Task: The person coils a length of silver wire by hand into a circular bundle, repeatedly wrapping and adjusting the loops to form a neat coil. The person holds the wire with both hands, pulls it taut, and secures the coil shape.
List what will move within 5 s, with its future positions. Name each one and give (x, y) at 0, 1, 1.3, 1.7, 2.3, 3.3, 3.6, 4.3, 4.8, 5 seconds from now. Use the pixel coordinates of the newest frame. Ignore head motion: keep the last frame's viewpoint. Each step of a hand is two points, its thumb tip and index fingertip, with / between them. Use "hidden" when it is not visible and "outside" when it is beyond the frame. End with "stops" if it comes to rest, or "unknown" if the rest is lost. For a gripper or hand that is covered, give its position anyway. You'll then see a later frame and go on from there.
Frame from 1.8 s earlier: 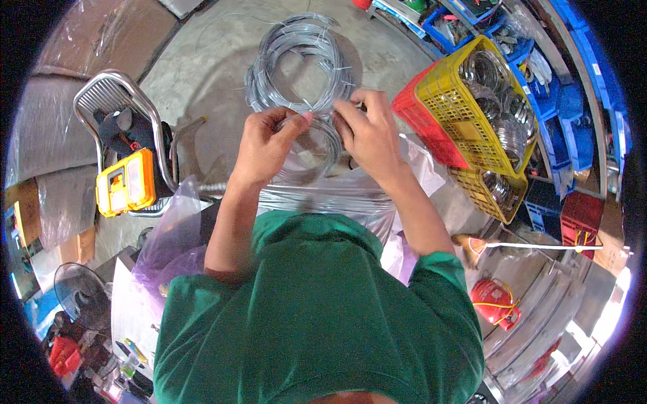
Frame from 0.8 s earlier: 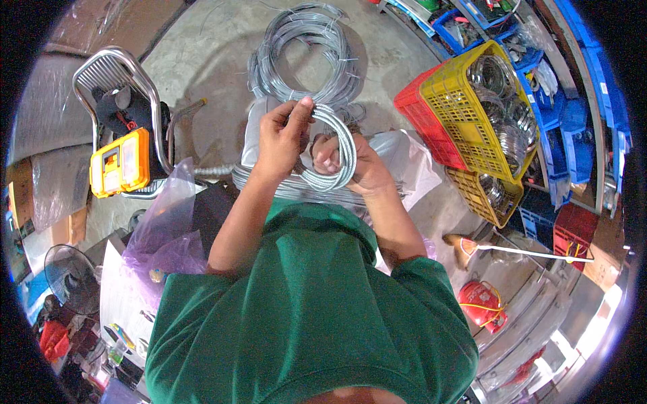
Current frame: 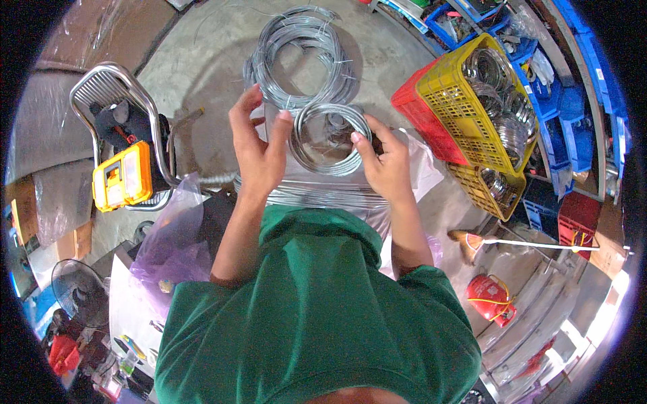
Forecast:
small silver wire coil: (330, 139) (326, 158) (325, 161) (348, 124) (338, 118) stops
length of silver wire: hidden hidden hidden hidden hidden hidden hidden (337, 189) (387, 224) (396, 222)
left hand: (287, 110)/(272, 92) (333, 128)/(333, 118) (341, 133)/(343, 124) (303, 125)/(299, 118) (300, 189)/(297, 186) (297, 187)/(299, 183) (299, 185)/(299, 181) (314, 192)/(315, 185) (309, 215)/(300, 205) (297, 202)/(289, 193)
right hand: (356, 137)/(361, 121) (344, 136)/(340, 131) (347, 141)/(342, 133) (360, 110)/(360, 105) (356, 172)/(356, 162) (340, 194)/(343, 184) (337, 196)/(342, 187) (355, 195)/(360, 189) (455, 249)/(463, 235) (504, 259)/(512, 236)

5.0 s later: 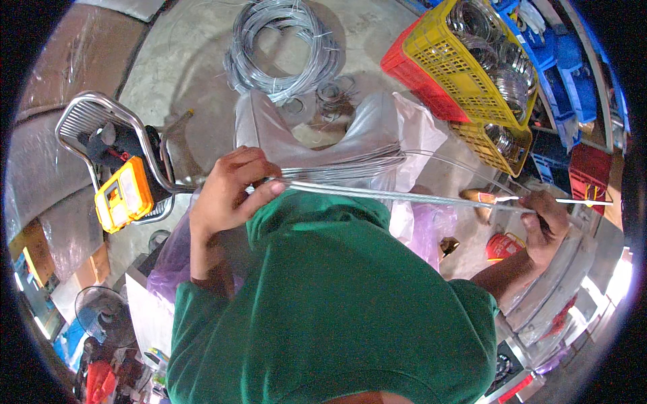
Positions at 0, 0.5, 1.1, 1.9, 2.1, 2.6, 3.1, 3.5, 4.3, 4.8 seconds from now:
length of silver wire: (394, 196) (381, 189) (339, 150) (311, 142) (310, 138) (305, 135) (322, 139) (222, 80) (278, 104) (281, 118)
left hand: (284, 190)/(275, 181) (352, 195)/(337, 177) (319, 158)/(318, 127) (287, 127)/(264, 79) (286, 121)/(268, 79) (279, 118)/(271, 95) (296, 146)/(301, 142) (96, 186)/(109, 192) (317, 144)/(314, 134) (310, 148)/(303, 150)
right hand: (519, 224)/(526, 197) (398, 207)/(401, 183) (348, 171)/(339, 139) (335, 163)/(322, 158) (337, 153)/(320, 131) (336, 158)/(320, 139) (363, 143)/(342, 133) (332, 86)/(325, 87) (345, 144)/(352, 133) (369, 113)/(376, 101)

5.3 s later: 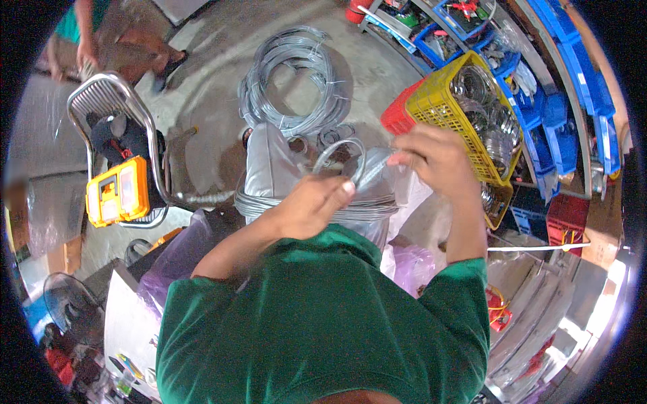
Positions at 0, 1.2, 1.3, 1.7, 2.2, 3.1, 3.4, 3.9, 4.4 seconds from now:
length of silver wire: (342, 167) (248, 66) (264, 88) (323, 156) (249, 102) (326, 146) (327, 140) (336, 139) (341, 140)
left hand: (353, 184)/(340, 200) (279, 76)/(274, 97) (299, 100)/(286, 113) (311, 147)/(308, 176) (196, 94)/(215, 133) (290, 124)/(323, 169) (293, 117)/(316, 129) (288, 144)/(287, 119) (284, 144)/(292, 119)
right hand: (390, 159)/(394, 144) (307, 186)/(302, 170) (320, 183)/(317, 169) (352, 177)/(351, 161) (344, 220)/(351, 209) (334, 127)/(333, 119) (335, 122)/(336, 114) (341, 109)/(347, 106) (343, 111)/(352, 115)

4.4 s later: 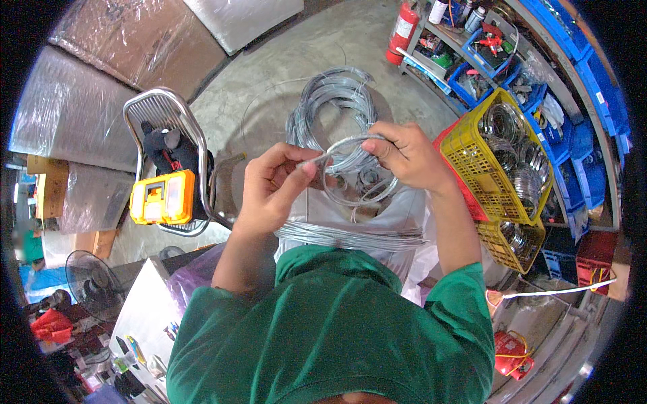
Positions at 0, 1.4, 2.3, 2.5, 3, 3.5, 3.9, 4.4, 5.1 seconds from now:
length of silver wire: (359, 171) (322, 121) (245, 106) (319, 115) (338, 171) (352, 201) (343, 192) (343, 184) (355, 214)
left hand: (311, 169)/(321, 151) (340, 157)/(323, 157) (167, 129)/(196, 163) (339, 153)/(323, 158) (352, 199)/(337, 198) (329, 177)/(327, 203) (310, 164)/(306, 191) (299, 165)/(307, 199) (315, 198)/(313, 230)
right hand: (362, 147)/(372, 151) (346, 180)/(349, 170) (352, 176)/(346, 171) (329, 217)/(325, 209) (364, 209)/(367, 195) (353, 192)/(358, 189) (361, 165)/(353, 164) (371, 165)/(357, 174) (420, 121)/(421, 118)

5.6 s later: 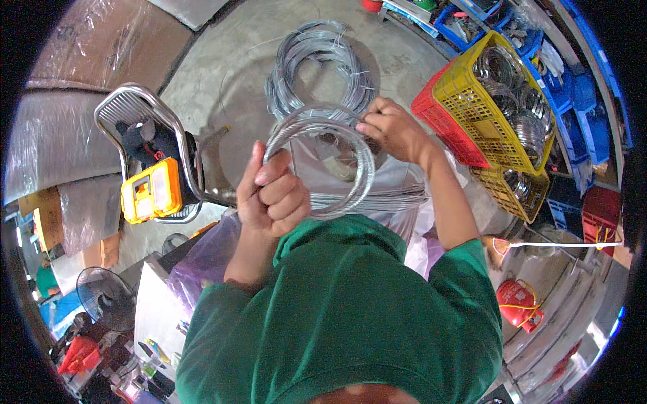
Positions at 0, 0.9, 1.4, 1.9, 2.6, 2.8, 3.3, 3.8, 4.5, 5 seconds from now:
length of silver wire: (319, 164) (319, 124) (296, 110) (309, 105) (302, 130) (323, 107) (329, 121) (335, 153) (345, 174) (339, 177)
left hand: (254, 145)/(258, 183) (268, 125)/(286, 157) (222, 110)/(241, 142) (237, 127)/(268, 154) (258, 119)/(289, 135) (300, 105)/(322, 118) (309, 110)/(322, 121) (322, 142)/(341, 155) (325, 134)/(333, 164) (327, 151)/(323, 146)
right hand: (359, 124)/(362, 118) (324, 147)/(318, 127) (353, 143)/(354, 140) (368, 101)/(352, 106) (333, 132)/(332, 134) (330, 135)/(332, 116) (338, 136)/(339, 131) (328, 160)/(330, 155) (338, 156)/(336, 139) (347, 152)/(346, 146)

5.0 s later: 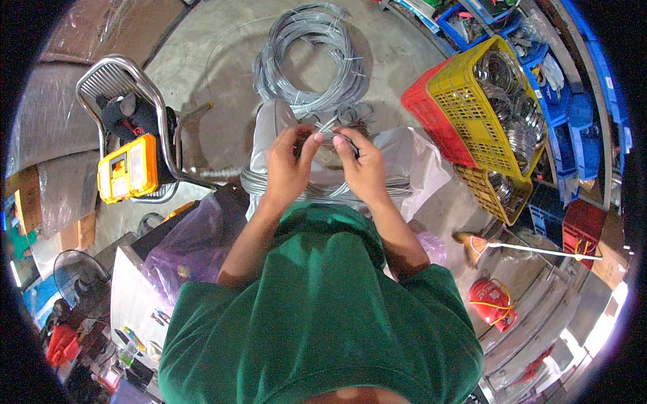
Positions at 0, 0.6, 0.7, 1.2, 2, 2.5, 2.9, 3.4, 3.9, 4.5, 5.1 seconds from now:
length of silver wire: (327, 164) (322, 170) (322, 172) (325, 169) (335, 168) (334, 161) (332, 155) (334, 156) (349, 112) (338, 110) (338, 110)
left hand: (316, 135)/(311, 130) (316, 139)/(315, 138) (315, 143)/(316, 142) (312, 144)/(318, 142) (327, 153)/(329, 147) (330, 145)/(331, 138) (332, 132)/(334, 123) (332, 130)/(328, 117) (315, 166)/(310, 149) (327, 178)/(319, 171) (270, 101)/(259, 102)
right hand: (337, 139)/(336, 132) (332, 157)/(333, 144) (332, 161)/(333, 148) (332, 171)/(334, 156) (344, 153)/(351, 137) (347, 142)/(351, 117) (340, 143)/(350, 115) (347, 137)/(349, 137) (364, 120)/(374, 119) (362, 186)/(367, 181) (544, 160)/(539, 158)

